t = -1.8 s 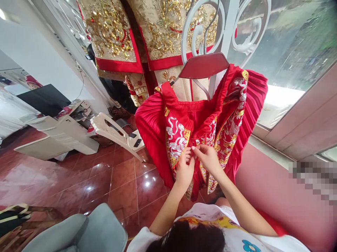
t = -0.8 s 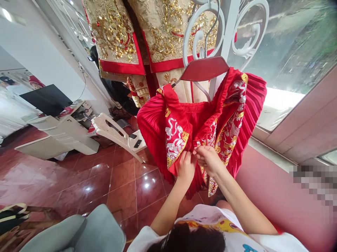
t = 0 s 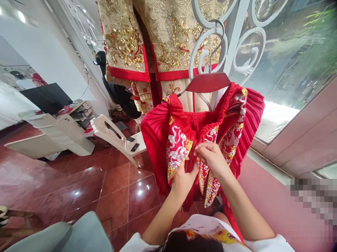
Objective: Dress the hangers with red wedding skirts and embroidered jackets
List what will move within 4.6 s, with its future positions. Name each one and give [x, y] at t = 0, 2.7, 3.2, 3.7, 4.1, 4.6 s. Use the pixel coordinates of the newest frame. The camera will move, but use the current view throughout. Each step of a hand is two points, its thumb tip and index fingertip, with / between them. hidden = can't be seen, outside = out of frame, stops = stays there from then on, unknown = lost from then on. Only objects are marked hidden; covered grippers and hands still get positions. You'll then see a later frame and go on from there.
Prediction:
red embroidered pleated skirt: [202, 140] [195, 155] [201, 156] [216, 147] [210, 149] [198, 151]
right hand: [195, 148]/[195, 156] [178, 102]/[179, 109] [173, 111]/[180, 118] [176, 120]/[179, 127] [217, 85]/[214, 87] [239, 83]/[246, 98]

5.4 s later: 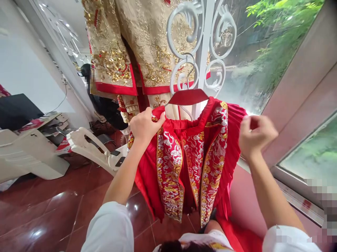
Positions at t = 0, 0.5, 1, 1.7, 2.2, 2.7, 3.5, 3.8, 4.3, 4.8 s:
left hand: [162, 114]/[152, 117] [157, 112]/[148, 114] [153, 111]/[147, 112] [159, 98]/[148, 115] [133, 98]/[156, 107] [158, 116]/[158, 110] [162, 123]/[160, 105] [166, 125]/[152, 106] [168, 127]/[155, 107] [165, 125]/[151, 108]
right hand: [241, 117]/[239, 123] [264, 112]/[270, 120] [225, 127]/[227, 132] [227, 96]/[227, 106] [223, 94]/[223, 107] [219, 106]/[214, 97] [212, 111]/[210, 103] [212, 110]/[210, 102] [212, 108]/[218, 108] [207, 130]/[210, 127]

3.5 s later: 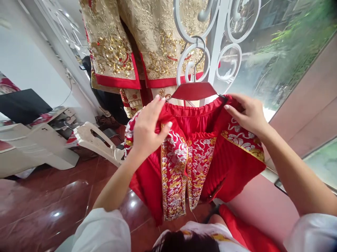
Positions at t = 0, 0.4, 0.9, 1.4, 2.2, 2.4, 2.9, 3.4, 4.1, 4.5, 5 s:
red embroidered pleated skirt: [194, 154] [194, 154] [197, 153] [193, 151] [189, 151] [189, 150] [190, 146] [191, 148] [189, 148] [189, 148] [192, 151]
left hand: [166, 119]/[165, 100] [171, 122]/[155, 101] [173, 124]/[158, 102] [170, 122]/[154, 102] [183, 143]/[179, 140] [182, 141]/[181, 140] [188, 149]/[193, 149] [185, 155]/[185, 159] [190, 157]/[191, 153] [184, 160]/[190, 159] [154, 153]/[155, 168]
right hand: [225, 106]/[222, 96] [224, 105]/[222, 95] [224, 102]/[231, 102] [225, 132]/[227, 127] [189, 142]/[188, 143] [193, 144]/[192, 147] [190, 152]/[184, 153] [211, 159]/[208, 163] [198, 156]/[195, 155] [197, 155]/[193, 164] [232, 153]/[230, 165]

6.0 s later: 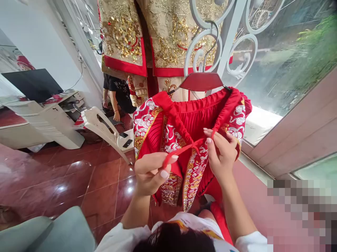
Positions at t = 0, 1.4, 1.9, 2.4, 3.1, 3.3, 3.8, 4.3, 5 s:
red embroidered pleated skirt: [191, 147] [187, 140] [187, 141] [188, 143] [190, 145] [191, 146] [190, 148] [189, 146] [192, 148]
left hand: [170, 173]/[179, 161] [171, 167]/[177, 157] [167, 165]/[174, 156] unknown
right hand: [209, 141]/[204, 137] [192, 142]/[194, 140] [197, 144]/[195, 141] [202, 140]/[200, 142] [260, 135]/[249, 136] [266, 125]/[260, 143] [318, 98]/[324, 109] [250, 111]/[252, 114] [227, 108]/[225, 106]

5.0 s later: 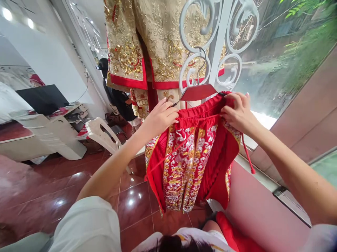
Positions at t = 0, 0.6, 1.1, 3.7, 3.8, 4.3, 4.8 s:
left hand: [177, 120]/[178, 119] [183, 102]/[182, 104] [209, 117]/[201, 112] [195, 134]/[192, 134] [194, 132]/[191, 133] [191, 135]/[188, 140] [173, 112]/[154, 122]
right hand: [221, 114]/[219, 113] [234, 86]/[238, 86] [223, 99]/[220, 96] [254, 107]/[254, 112] [269, 104]/[266, 108] [204, 127]/[206, 132] [226, 115]/[232, 125]

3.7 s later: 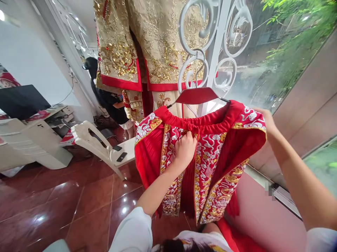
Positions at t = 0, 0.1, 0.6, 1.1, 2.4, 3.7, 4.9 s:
red embroidered pleated skirt: [195, 160] [192, 159] [191, 157] [196, 160] [192, 157] [206, 153] [207, 134]
left hand: [194, 138]/[190, 137] [192, 136]/[189, 136] [191, 140]/[189, 144] [174, 117]/[154, 128] [159, 126]/[157, 129] [193, 113]/[194, 104] [190, 113]/[186, 129]
right hand: [249, 110]/[249, 115] [263, 107]/[261, 111] [203, 131]/[205, 136] [227, 119]/[232, 128] unknown

